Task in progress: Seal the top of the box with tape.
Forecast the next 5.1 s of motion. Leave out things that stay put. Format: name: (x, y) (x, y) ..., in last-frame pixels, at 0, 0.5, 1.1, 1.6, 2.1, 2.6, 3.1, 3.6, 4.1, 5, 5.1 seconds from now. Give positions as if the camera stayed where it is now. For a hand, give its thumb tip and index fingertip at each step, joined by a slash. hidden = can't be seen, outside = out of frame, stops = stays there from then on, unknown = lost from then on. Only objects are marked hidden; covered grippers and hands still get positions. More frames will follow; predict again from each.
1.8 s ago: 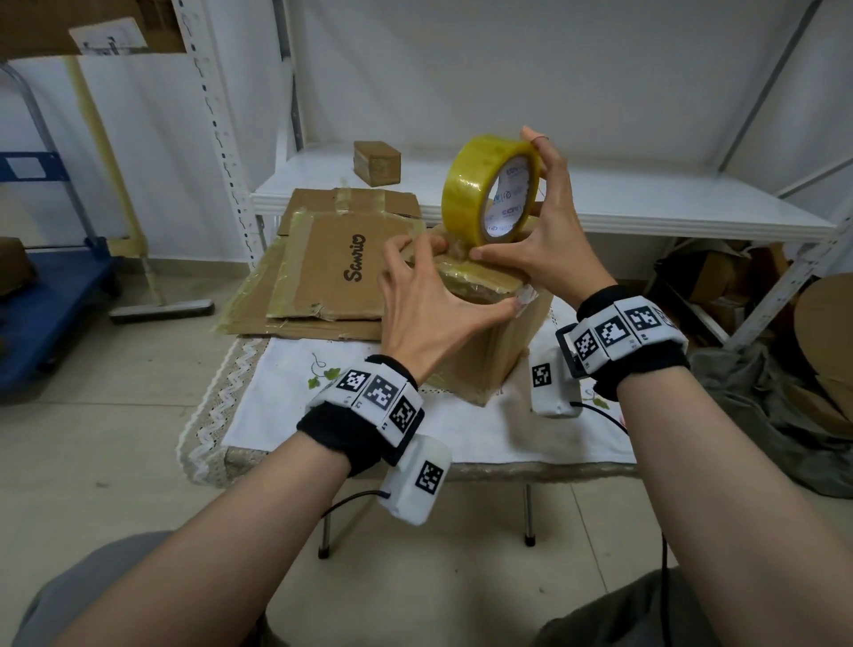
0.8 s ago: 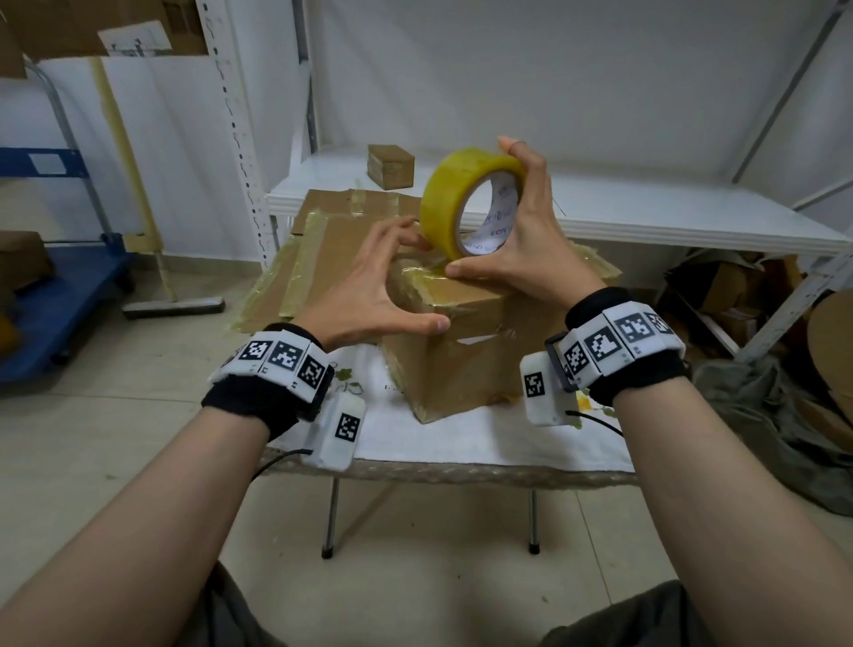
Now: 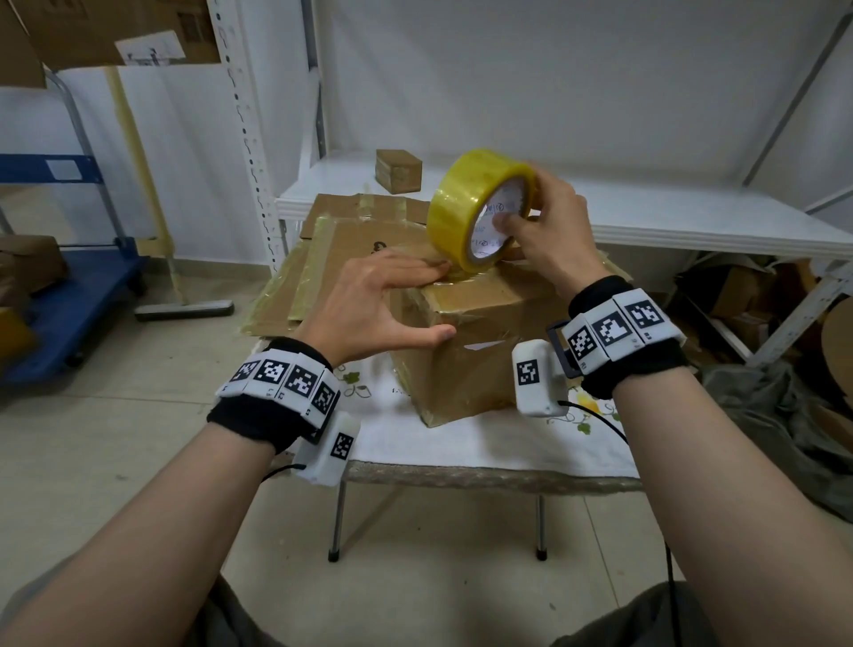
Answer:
yellow tape roll: (481, 209) (533, 207) (537, 215) (534, 215) (535, 187) (526, 216) (529, 222) (565, 224) (554, 221) (538, 223) (553, 219)
plain brown cardboard box: (482, 336) (487, 334) (497, 334) (495, 332) (499, 319) (494, 331) (497, 338) stops
left hand: (456, 331)/(449, 272) (452, 333)/(459, 265) (481, 328)/(484, 268) (494, 330)/(488, 271) (467, 301)/(446, 241) (442, 313)/(456, 247) (527, 306)/(473, 241) (522, 306)/(468, 241) (523, 305)/(495, 244) (532, 310)/(493, 287) (531, 314)/(494, 283)
right hand: (497, 214)/(499, 176) (569, 198)/(556, 154) (543, 231)/(561, 184) (533, 231)/(552, 229) (539, 204)/(557, 213) (531, 230)/(538, 251) (523, 239)/(534, 257) (582, 233)/(571, 235) (545, 244)/(556, 244) (555, 231)/(547, 212) (576, 225)/(562, 199)

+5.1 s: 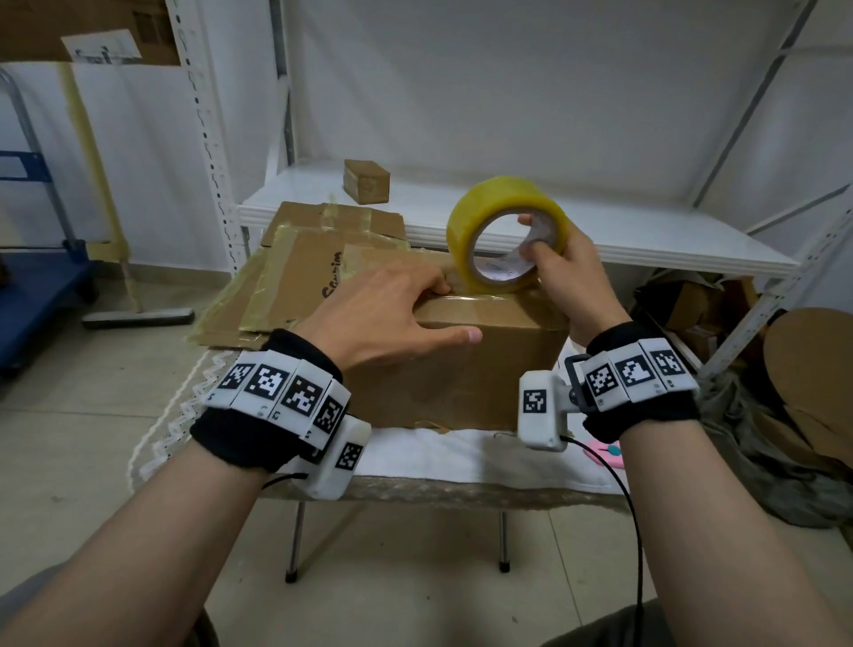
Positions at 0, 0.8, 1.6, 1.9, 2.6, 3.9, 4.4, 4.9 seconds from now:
yellow tape roll: (507, 235) (536, 239) (559, 240) (589, 250) (579, 244) (605, 263) (603, 276) (603, 289)
left hand: (480, 328)/(448, 296) (502, 356)/(483, 284) (508, 367)/(496, 283) (509, 365)/(493, 284) (569, 349)/(537, 291) (556, 346)/(538, 279) (560, 346)/(546, 284) (562, 347)/(546, 290)
right hand: (528, 241)/(514, 216) (535, 256)/(552, 225) (568, 250)/(571, 222) (603, 256)/(615, 228) (565, 270)/(589, 236) (586, 292)/(611, 263) (580, 300)/(584, 291) (589, 297)/(587, 297)

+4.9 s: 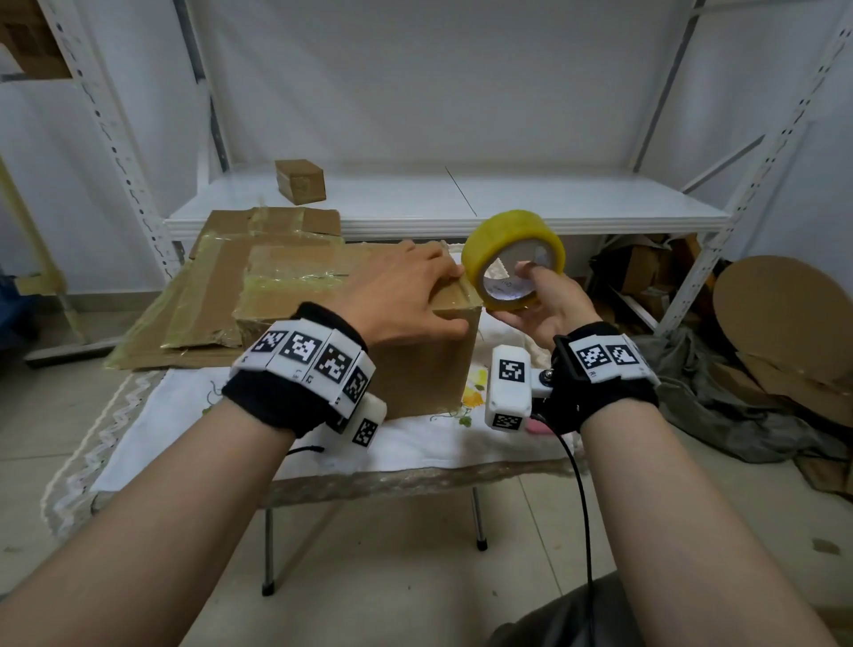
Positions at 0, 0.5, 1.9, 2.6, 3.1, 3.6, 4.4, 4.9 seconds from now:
yellow tape roll: (513, 260) (509, 281) (501, 299) stops
small pink cutter: (538, 426) (538, 426) (538, 426) (534, 409) (534, 267) (506, 245) (492, 240) (482, 237)
left hand: (474, 323)/(459, 269) (488, 329)/(466, 273) (491, 327)/(470, 274) (493, 327)/(469, 274) (487, 330)/(466, 239) (490, 333)/(456, 218) stops
right hand: (510, 271)/(510, 271) (504, 304)/(502, 292) (513, 382)/(532, 377) (527, 406)/(527, 396) (535, 267)/(505, 271) (510, 246)/(486, 228) (483, 243)/(472, 242) (477, 239)/(470, 246)

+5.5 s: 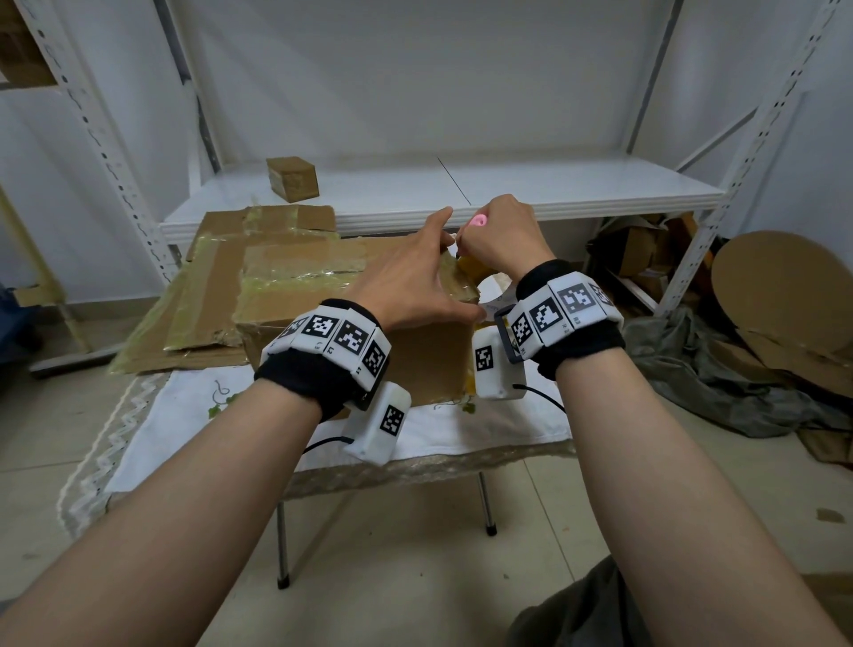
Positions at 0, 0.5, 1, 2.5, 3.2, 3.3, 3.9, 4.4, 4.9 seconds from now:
yellow tape roll: (486, 284) (486, 284) (486, 284) (492, 299) (500, 320) (497, 342) (446, 372) stops
small pink cutter: (477, 221) (478, 225) (521, 201) (521, 253) (495, 283) (495, 299) (538, 327) (532, 355) (532, 355)
left hand: (489, 317)/(450, 209) (488, 318)/(448, 212) (488, 317)/(451, 216) (487, 308)/(457, 267) (488, 306)/(462, 278) (496, 307)/(461, 282) (485, 305)/(466, 274) (489, 312)/(468, 266) (305, 245)/(270, 218)
right hand: (475, 224)/(467, 236) (475, 232)/(466, 243) (496, 203)/(482, 216) (506, 251)/(491, 244) (481, 292)/(468, 292) (483, 313)/(473, 312) (549, 333)/(540, 331) (517, 286)/(515, 290) (440, 257)/(437, 280)

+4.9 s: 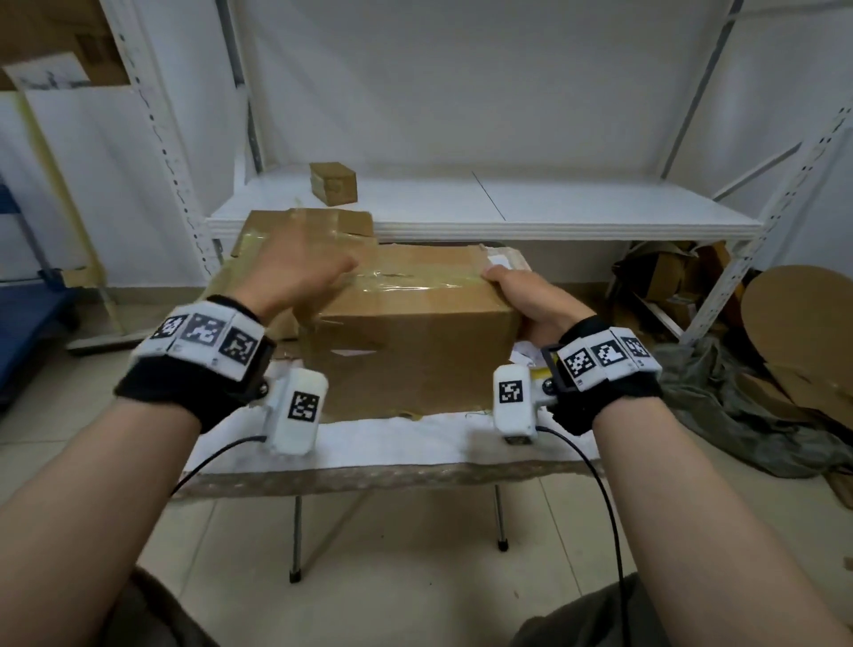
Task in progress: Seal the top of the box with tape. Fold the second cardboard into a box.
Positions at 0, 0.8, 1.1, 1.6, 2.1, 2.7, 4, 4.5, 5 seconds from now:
plain brown cardboard box: (411, 334) (407, 330) (415, 309) (415, 295) (416, 289) (437, 255) (473, 192) (482, 239) (468, 244)
left hand: (364, 251)/(330, 223) (298, 273)/(316, 333) (292, 250)/(319, 308) (322, 265)/(343, 295) (314, 262)/(346, 283) (313, 302)/(320, 267) (390, 136)/(445, 209) (479, 246)/(456, 228) (393, 286)/(396, 287)
right hand: (486, 270)/(481, 293) (473, 255)/(467, 288) (494, 238)/(480, 270) (507, 281)/(496, 290) (492, 303)/(510, 321) (513, 245)/(476, 262) (532, 234)/(513, 236) (532, 243)/(518, 253) (506, 277)/(507, 277)

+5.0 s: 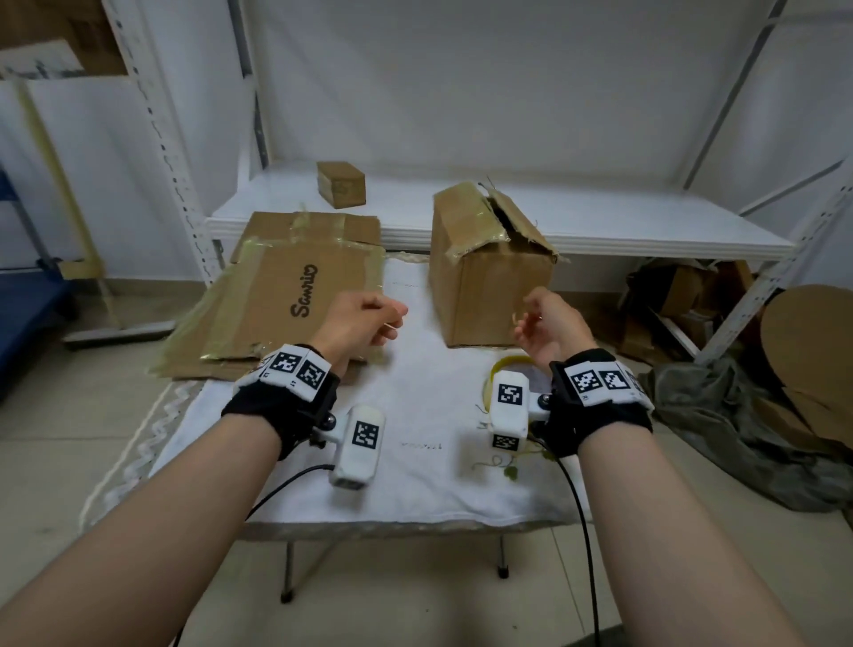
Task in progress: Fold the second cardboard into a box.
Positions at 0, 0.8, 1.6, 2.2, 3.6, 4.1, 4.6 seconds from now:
Sanrio printed cardboard carton: (304, 291) (296, 289) (253, 275) (227, 210) (285, 289) (319, 316) (329, 331)
left hand: (399, 313)/(403, 313) (290, 331)/(277, 337) (184, 313)/(185, 317) (55, 279)/(112, 278) (177, 270)/(150, 253) (206, 279)/(190, 262) (216, 277)/(212, 264)
right hand: (523, 306)/(525, 306) (372, 345)/(378, 343) (373, 322)/(374, 326) (384, 226)/(375, 230) (407, 286)/(398, 293) (446, 269)/(438, 249) (425, 284)/(461, 237)

